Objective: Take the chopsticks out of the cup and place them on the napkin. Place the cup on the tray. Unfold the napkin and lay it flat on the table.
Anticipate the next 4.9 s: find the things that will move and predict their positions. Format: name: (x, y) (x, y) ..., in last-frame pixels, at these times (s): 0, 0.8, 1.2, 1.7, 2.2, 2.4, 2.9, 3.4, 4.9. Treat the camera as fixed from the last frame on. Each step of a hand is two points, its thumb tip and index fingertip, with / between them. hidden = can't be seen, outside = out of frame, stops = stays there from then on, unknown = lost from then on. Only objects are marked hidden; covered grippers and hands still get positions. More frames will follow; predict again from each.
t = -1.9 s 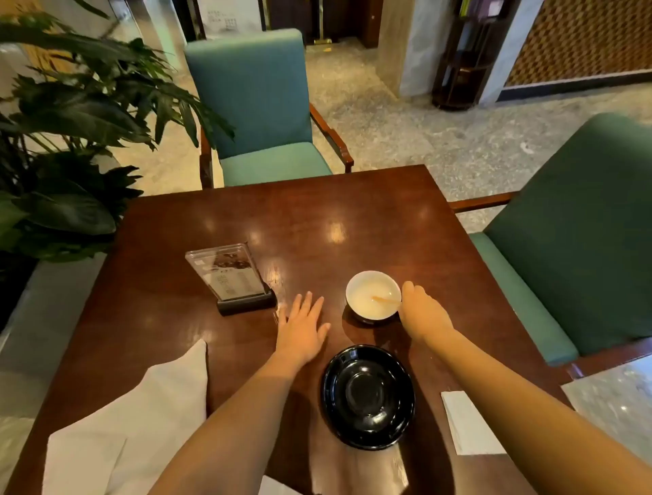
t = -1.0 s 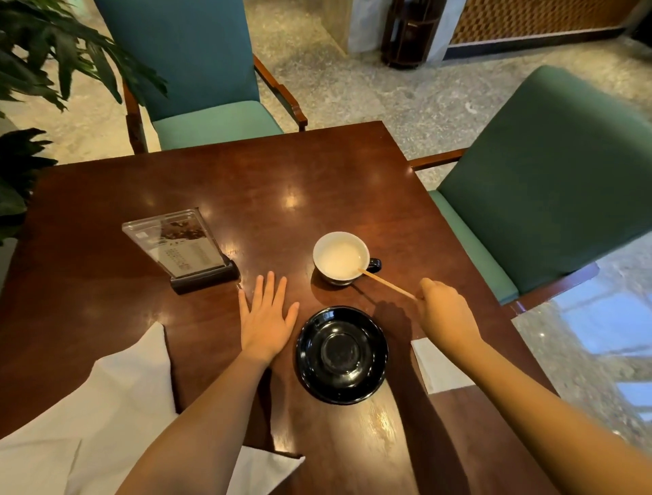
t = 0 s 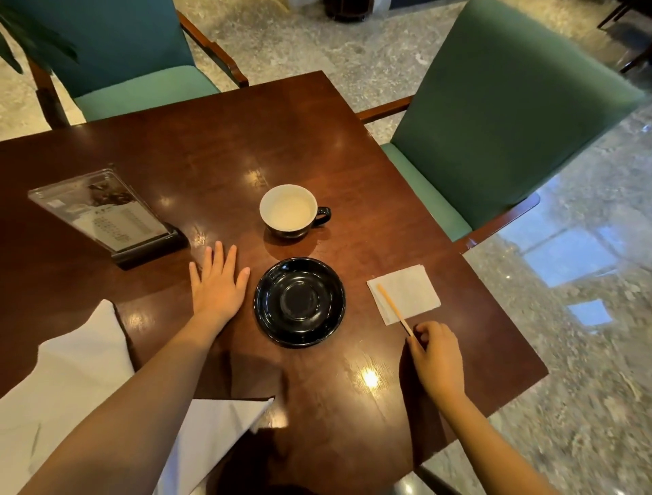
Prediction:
black cup with white interior: (289, 211) (289, 209) (287, 208) (287, 217) (287, 287) (287, 294) (290, 298) (297, 294) (291, 311)
large white cloth napkin: (76, 393) (76, 393) (76, 393) (76, 393) (76, 393) (76, 393) (76, 393) (76, 393) outside
left hand: (246, 265)/(230, 243) (241, 294)/(224, 273) (241, 293)/(224, 272) (238, 296)/(220, 272) (234, 336)/(212, 318) (234, 337)/(215, 317) (236, 337)/(214, 317) (237, 337)/(215, 316) (110, 444)/(98, 409)
right hand: (410, 336)/(414, 331) (322, 210)/(319, 214) (319, 210)/(325, 224) (326, 220)/(334, 234) (322, 271)/(339, 284) (322, 277)/(338, 289) (322, 278)/(339, 287) (327, 273)/(340, 283) (172, 389)/(180, 358)

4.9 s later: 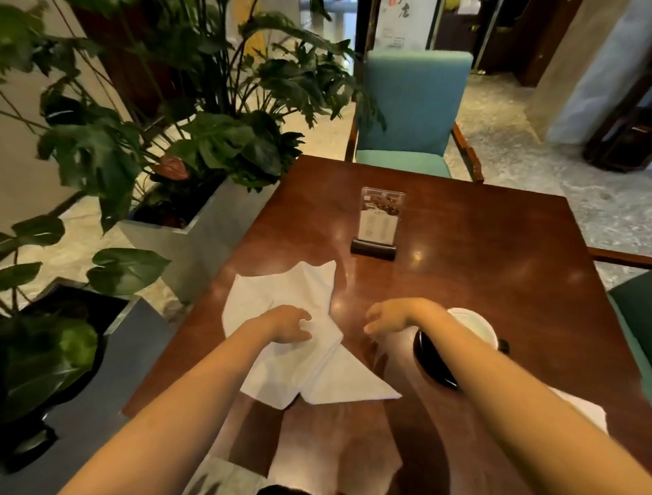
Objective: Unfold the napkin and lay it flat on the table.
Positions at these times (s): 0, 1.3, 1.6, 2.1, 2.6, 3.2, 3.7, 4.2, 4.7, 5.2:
large white cloth napkin: (298, 342) (293, 354) (307, 364) (313, 293) (335, 249) (306, 242) (265, 300) (308, 350) (311, 340) (305, 341)
left hand: (311, 332)/(310, 312) (231, 336)/(242, 324) (255, 303)/(264, 304) (282, 272)/(282, 267) (226, 272)/(232, 282) (185, 157)/(201, 156) (138, 133)/(166, 156) (236, 236)/(240, 240) (268, 234)/(253, 242) (301, 270)/(293, 254)
right hand: (362, 328)/(366, 319) (322, 348)/(313, 333) (275, 302)/(267, 280) (301, 173)/(306, 182) (392, 153)/(385, 158) (392, 148)/(379, 154) (340, 201)/(328, 224) (395, 250)/(389, 266) (407, 249)/(408, 265) (310, 267)/(316, 265)

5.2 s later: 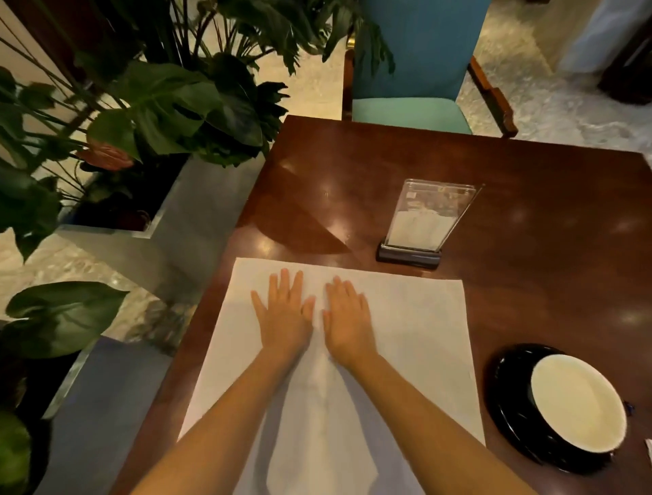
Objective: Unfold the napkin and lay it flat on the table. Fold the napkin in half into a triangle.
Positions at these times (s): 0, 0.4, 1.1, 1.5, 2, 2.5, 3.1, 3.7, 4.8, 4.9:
large white cloth napkin: (326, 378) (326, 378) (326, 378) (326, 378) (326, 378) (326, 378) (317, 390) (325, 400) (306, 381) (301, 379)
left hand: (310, 296)/(296, 270) (300, 297)/(283, 268) (342, 382)/(326, 355) (237, 450)/(209, 413) (241, 448)/(213, 410) (241, 447)/(213, 409) outside/(372, 476) outside/(408, 491) (286, 383)/(289, 383) (265, 359)/(266, 356)
right hand: (327, 300)/(331, 285) (387, 307)/(398, 281) (406, 309)/(422, 284) (407, 310)/(422, 285) (311, 465)/(313, 419) outside/(451, 450) outside outside (348, 347)/(345, 349) (325, 320)/(320, 323)

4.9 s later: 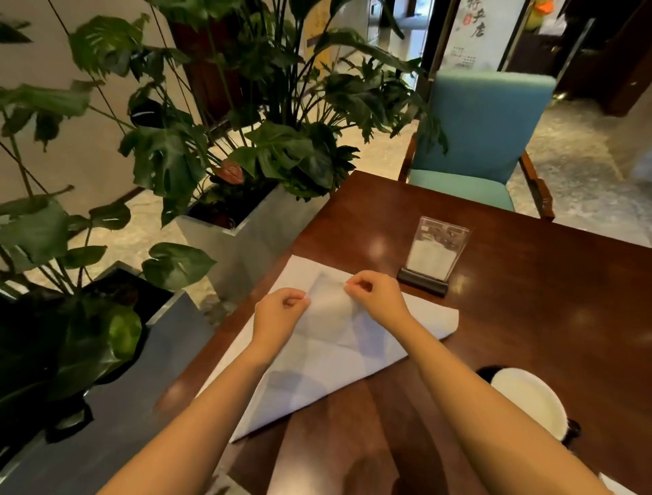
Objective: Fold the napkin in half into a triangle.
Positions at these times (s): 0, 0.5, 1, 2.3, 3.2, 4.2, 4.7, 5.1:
large white cloth napkin: (321, 342) (310, 326) (312, 334) (316, 328) (316, 328) (316, 328) (317, 330) (320, 324)
left hand: (306, 300)/(307, 299) (287, 255)/(288, 259) (280, 266)/(281, 261) (332, 313)/(331, 294) (237, 389)/(249, 360) (197, 417)/(221, 390) (186, 404)/(210, 381) (198, 352)/(203, 350)
right hand: (348, 286)/(345, 288) (317, 248)/(316, 253) (316, 257)/(313, 260) (327, 333)/(332, 311) (339, 337)/(349, 313) (301, 398)/(310, 385) (334, 385)/(334, 369) (332, 381)/(332, 374)

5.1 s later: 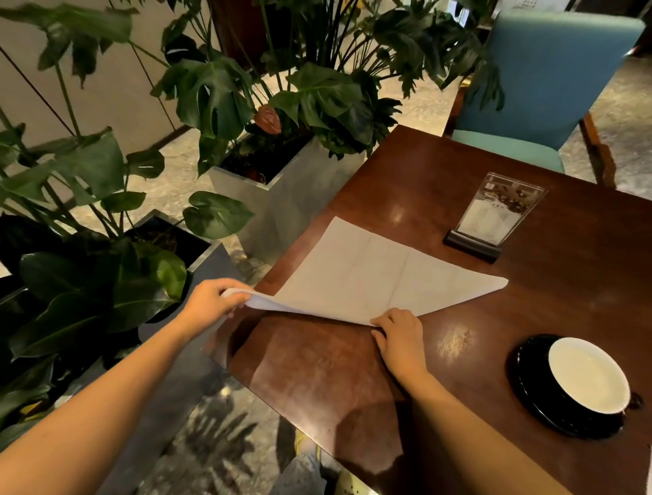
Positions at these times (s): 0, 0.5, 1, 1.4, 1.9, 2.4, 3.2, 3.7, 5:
large white cloth napkin: (362, 281) (368, 280) (376, 281) (378, 283) (379, 279) (379, 279) (379, 279) (379, 279) (363, 282)
left hand: (248, 297)/(252, 295) (296, 235)/(298, 228) (333, 226)/(325, 223) (341, 232)/(337, 232) (350, 277)/(353, 263) (338, 264)/(335, 243) (361, 254)/(363, 231) (353, 302)/(355, 278) (320, 330)/(329, 319)
right hand: (375, 336)/(375, 328) (380, 323)/(378, 327) (379, 321)/(380, 333) (380, 325)/(385, 335) (366, 292)/(365, 285) (365, 334)/(366, 316) (367, 333)/(368, 315) (365, 333)/(367, 314) (389, 361)/(381, 340)

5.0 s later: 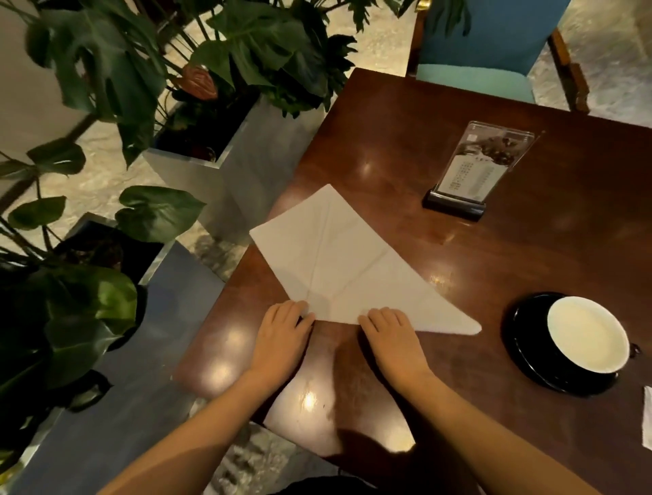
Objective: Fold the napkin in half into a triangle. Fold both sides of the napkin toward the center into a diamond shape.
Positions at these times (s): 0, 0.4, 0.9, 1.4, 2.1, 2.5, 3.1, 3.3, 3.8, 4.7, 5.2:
large white cloth napkin: (341, 267) (326, 282) (317, 286) (313, 264) (309, 262) (297, 249) (297, 249) (297, 249) (297, 249) (306, 284) (307, 302)
left hand: (302, 329)/(310, 316) (277, 345)/(285, 329) (264, 357)/(279, 341) (282, 333)/(277, 335) (278, 311)/(272, 300) (302, 299)/(288, 285) (305, 299)/(287, 282) (305, 300)/(288, 281) (304, 302)/(289, 284) (317, 333)/(304, 322) (238, 304)/(232, 301)
right hand: (381, 348)/(370, 328) (427, 363)/(418, 352) (430, 307)/(421, 307) (356, 200)/(353, 188) (330, 194)/(334, 187) (295, 279)/(288, 260) (301, 202)/(299, 182) (305, 193)/(307, 172) (317, 265)/(315, 240) (380, 289)/(380, 295) (379, 277)/(380, 287)

